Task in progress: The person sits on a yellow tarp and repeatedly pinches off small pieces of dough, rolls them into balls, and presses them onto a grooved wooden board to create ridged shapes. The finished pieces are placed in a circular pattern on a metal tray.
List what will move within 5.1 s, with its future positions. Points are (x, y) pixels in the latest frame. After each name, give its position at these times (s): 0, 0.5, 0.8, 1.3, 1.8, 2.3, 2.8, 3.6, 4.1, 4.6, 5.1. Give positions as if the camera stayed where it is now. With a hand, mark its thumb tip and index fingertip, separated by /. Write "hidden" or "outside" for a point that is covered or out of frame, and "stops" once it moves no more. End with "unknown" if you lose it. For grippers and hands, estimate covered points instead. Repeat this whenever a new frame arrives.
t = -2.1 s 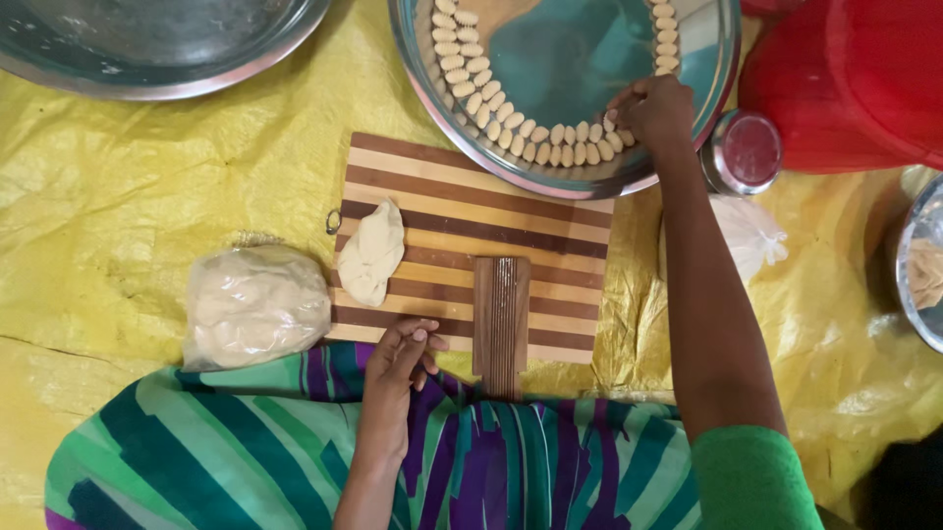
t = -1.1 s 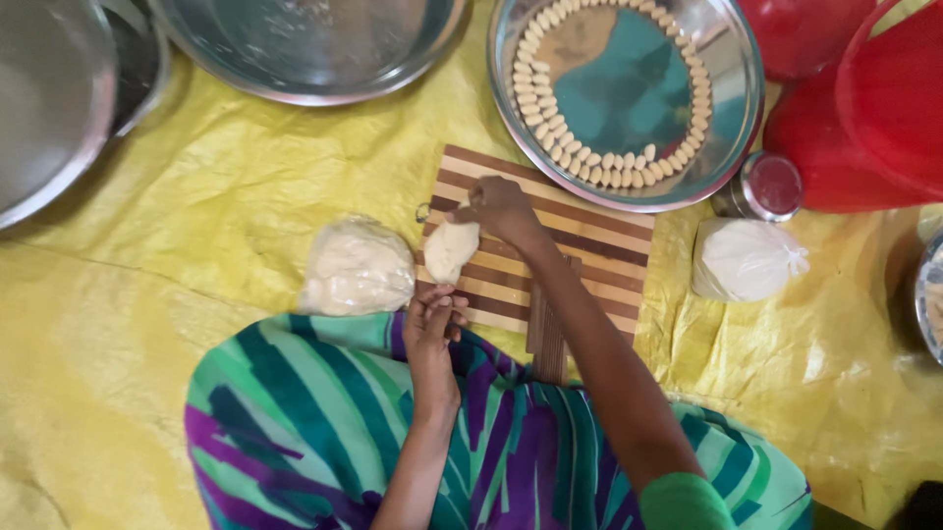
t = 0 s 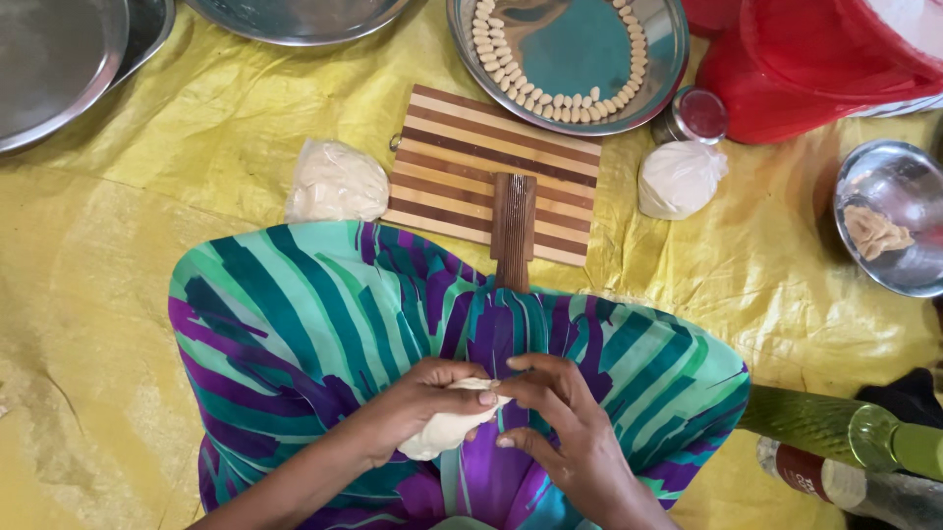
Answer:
large lump of dough: (449, 423) (460, 436) (468, 412) (477, 397) (442, 174) (429, 178) (429, 180) (439, 178) stops
small dough piece: hidden hidden (511, 415) (554, 334) (583, 279) (503, 296) (405, 241) (449, 270) (490, 256) (510, 249) (523, 244)
left hand: (488, 397)/(494, 407) (499, 421)/(502, 417) (498, 409)/(493, 418) (501, 403)/(496, 401) (464, 179)/(417, 141) (509, 303)/(505, 294) (403, 241)/(413, 225) (438, 272)/(434, 228) (429, 253)/(436, 218) stops
right hand: (504, 436)/(504, 394) (518, 427)/(510, 408) (509, 411)/(506, 397) (562, 379)/(541, 363) (585, 289)/(587, 271) (512, 303)/(515, 299) (453, 177)/(450, 174) (453, 275)/(444, 255) (474, 255)/(472, 252) (502, 245)/(503, 247) (513, 236)/(507, 238)

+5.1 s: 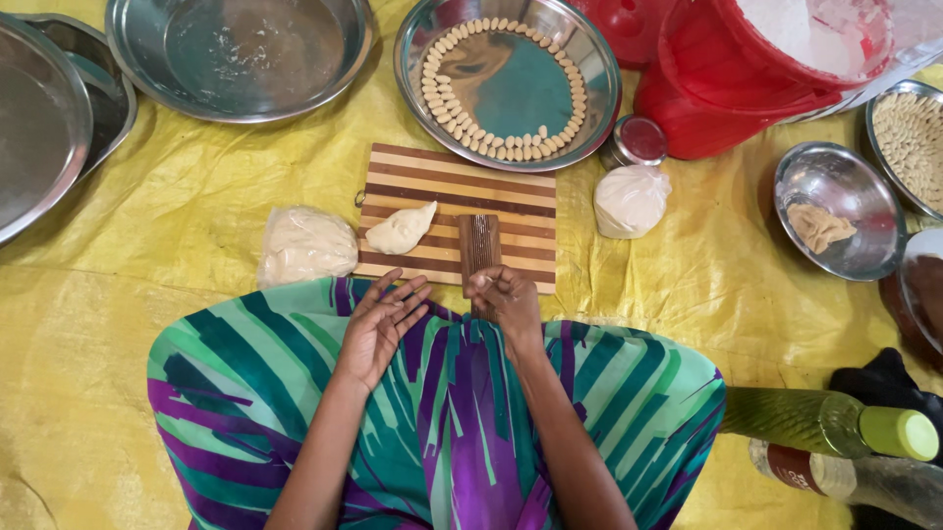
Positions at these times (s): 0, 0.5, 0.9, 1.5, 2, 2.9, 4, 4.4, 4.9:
small dough piece: (486, 283) (484, 275) (481, 277) hidden hidden hidden hidden (415, 364) (509, 300)
left hand: (396, 303)/(400, 270) (393, 300)/(399, 268) (394, 303)/(398, 271) (432, 266)/(440, 237) (354, 265)/(414, 228) (351, 283)/(403, 232) (342, 287)/(415, 232) (345, 291)/(413, 238) (453, 232)/(468, 218)
right hand: (476, 276)/(471, 279) (485, 272)/(477, 264) (474, 279)/(474, 276) (427, 319)/(428, 307) (442, 358)/(410, 306) (413, 379)/(407, 360) (423, 370)/(417, 365) (425, 361)/(422, 355) (503, 305)/(513, 296)

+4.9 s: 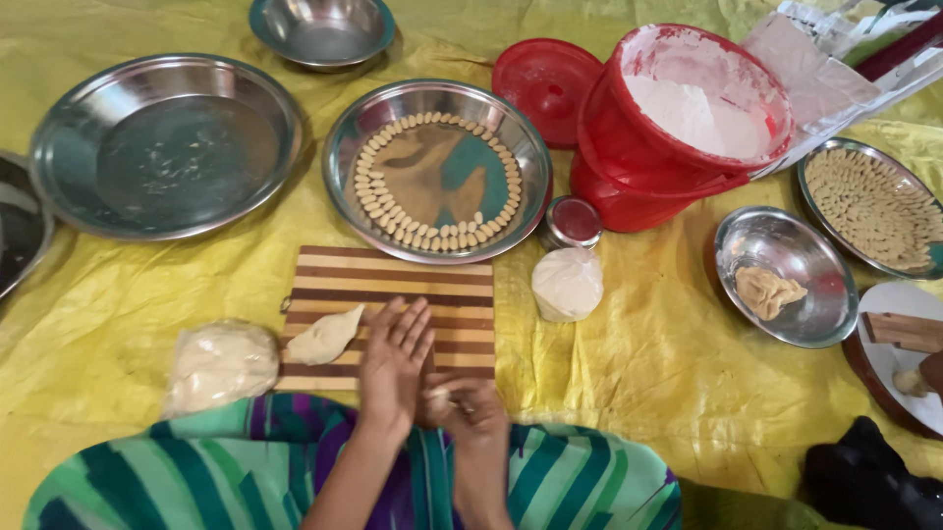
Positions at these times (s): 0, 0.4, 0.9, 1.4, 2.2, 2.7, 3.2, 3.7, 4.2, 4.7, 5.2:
grooved wooden board: (426, 368) (426, 368) (426, 368) (402, 354) (401, 375) (405, 379) (401, 384) (399, 381) (403, 385) (406, 387) (412, 388)
small dough piece: (439, 395) (544, 330) (525, 343) (454, 371) (460, 384) (410, 363) (408, 367) (408, 344) (399, 303) (399, 303) (406, 297)
left hand: (378, 323)/(400, 302) (422, 263)/(401, 253) (347, 362)/(320, 351) (413, 393)/(405, 381) (411, 411)/(418, 402) (411, 416)/(417, 409) (409, 420)/(417, 410) (404, 423)/(414, 410) (406, 426)/(414, 420) stops
right hand: (432, 402)/(445, 390) (536, 361)/(534, 346) (518, 362)/(520, 342) (477, 367)/(469, 357) (475, 385)/(477, 373) (430, 367)/(437, 355) (431, 378)/(444, 352) (435, 338)/(447, 315) (443, 329)/(446, 328) (430, 303)/(439, 306) (426, 308)/(424, 293)

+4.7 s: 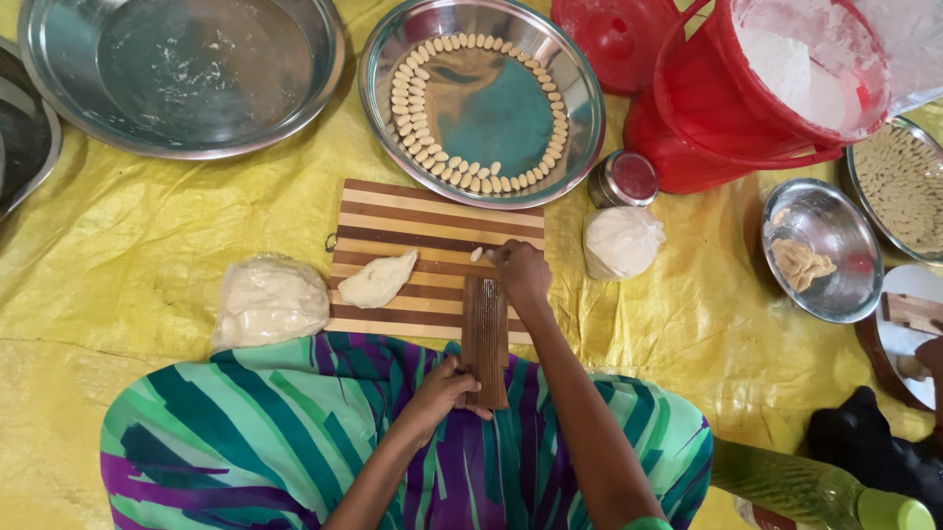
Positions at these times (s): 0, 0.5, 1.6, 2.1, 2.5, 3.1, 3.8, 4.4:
large lump of dough: (377, 281) (377, 281) (377, 281) (377, 281) (377, 281) (377, 281) (382, 292) outside
grooved wooden board: (485, 342) (487, 342) (488, 307) stops
small dough piece: (476, 255) (483, 251) (523, 182) (522, 188) (521, 188) (518, 188) hidden hidden
left hand: (476, 378)/(479, 371) (477, 378)/(480, 372) (450, 349)/(451, 347) (450, 357)/(452, 354) (450, 357)/(452, 354) (448, 360)/(451, 354) (408, 336)/(398, 318) (450, 504)/(479, 462)
right hand: (490, 255)/(497, 259) (485, 260)/(484, 245) (529, 185)/(529, 178) (522, 176)/(516, 170) (515, 181)/(506, 181) (519, 184)/(515, 178) (416, 281)/(420, 267) (485, 488)/(474, 490)

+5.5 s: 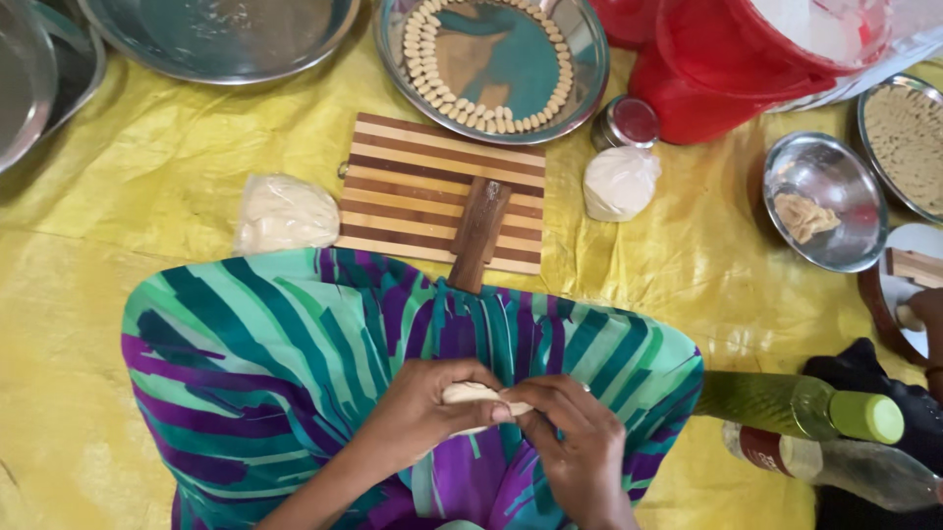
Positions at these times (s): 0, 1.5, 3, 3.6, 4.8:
large lump of dough: (469, 405) (373, 214) (380, 195) stops
small dough piece: (519, 408) (545, 278) (436, 348) (445, 360) (463, 342)
left hand: (506, 415)/(495, 408) (409, 185)/(385, 166) (447, 357)/(436, 343) (440, 360)/(439, 346) (451, 355)/(450, 334)
right hand: (518, 410)/(514, 390) (541, 282)/(541, 270) (448, 356)/(444, 341) (462, 365)/(454, 352) (472, 351)/(470, 340)

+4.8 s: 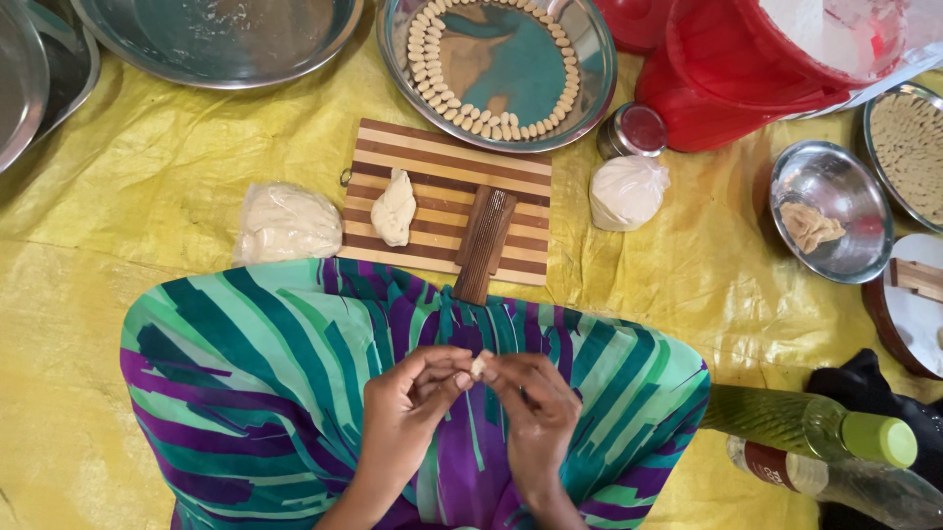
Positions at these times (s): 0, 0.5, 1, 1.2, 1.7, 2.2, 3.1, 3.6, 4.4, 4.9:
small dough piece: (480, 364) (471, 372) (475, 368) (471, 371) (473, 387) (472, 373) (463, 370) (475, 370) (475, 379) (477, 378)
right hand: (489, 373)/(487, 362) (474, 383)/(478, 364) (485, 378)/(481, 366) (476, 381)/(481, 367) (483, 383)/(486, 377) (476, 387)/(479, 365) (472, 382)/(472, 368) (479, 377)/(479, 365) (480, 390)/(481, 372) (476, 387)/(485, 369)

